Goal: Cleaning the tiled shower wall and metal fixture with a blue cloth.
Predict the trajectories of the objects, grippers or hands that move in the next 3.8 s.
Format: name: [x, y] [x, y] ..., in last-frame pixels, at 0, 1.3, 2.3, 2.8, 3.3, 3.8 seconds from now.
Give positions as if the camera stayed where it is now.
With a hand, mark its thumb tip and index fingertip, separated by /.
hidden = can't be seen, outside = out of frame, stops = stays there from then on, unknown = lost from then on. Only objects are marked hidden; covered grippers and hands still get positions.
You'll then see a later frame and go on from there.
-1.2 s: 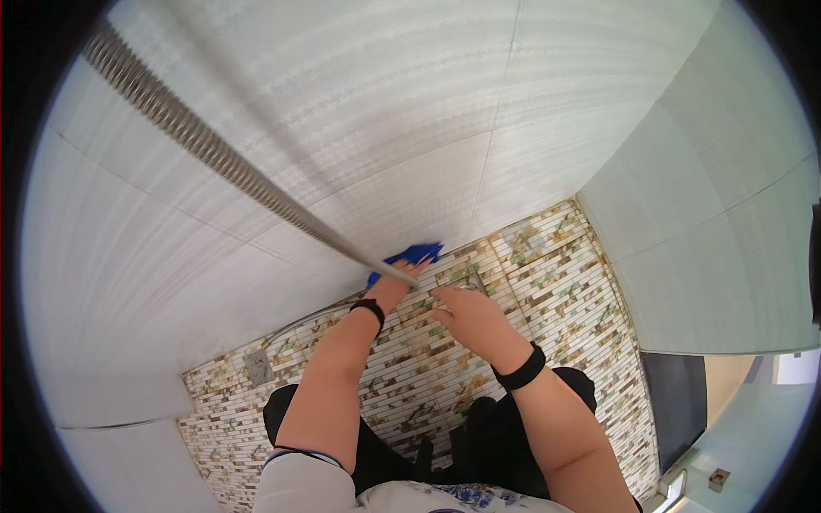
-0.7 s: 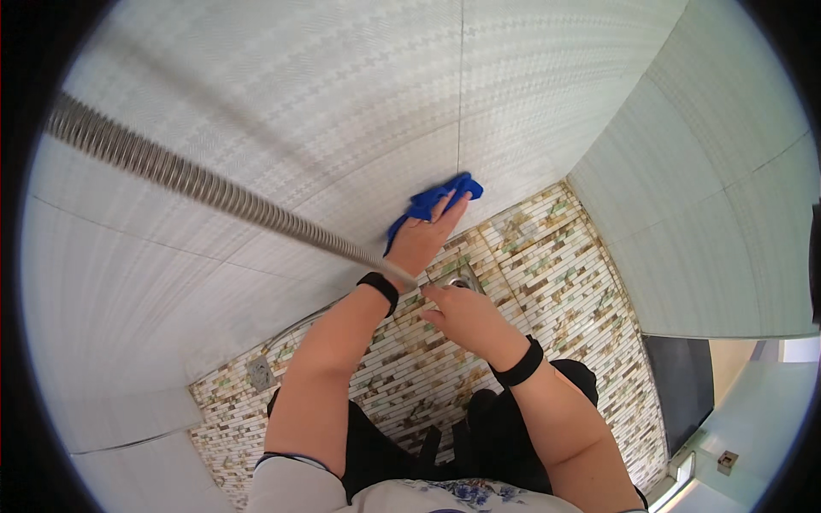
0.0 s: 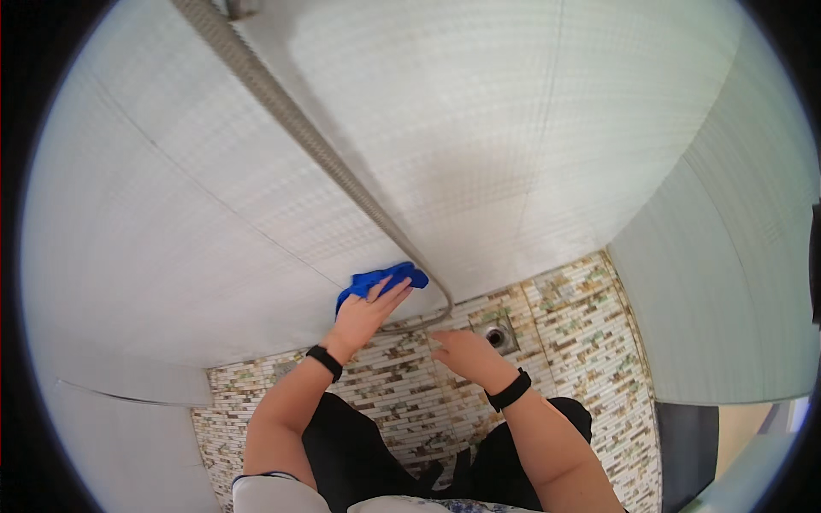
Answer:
blue cleaning cloth: [378, 281] [154, 135] hidden hidden hidden hidden
left hand: [382, 309]/[411, 290] [228, 155]/[205, 100] unknown
right hand: [438, 354]/[439, 336] [424, 390]/[426, 385] [750, 383]/[641, 307] unknown

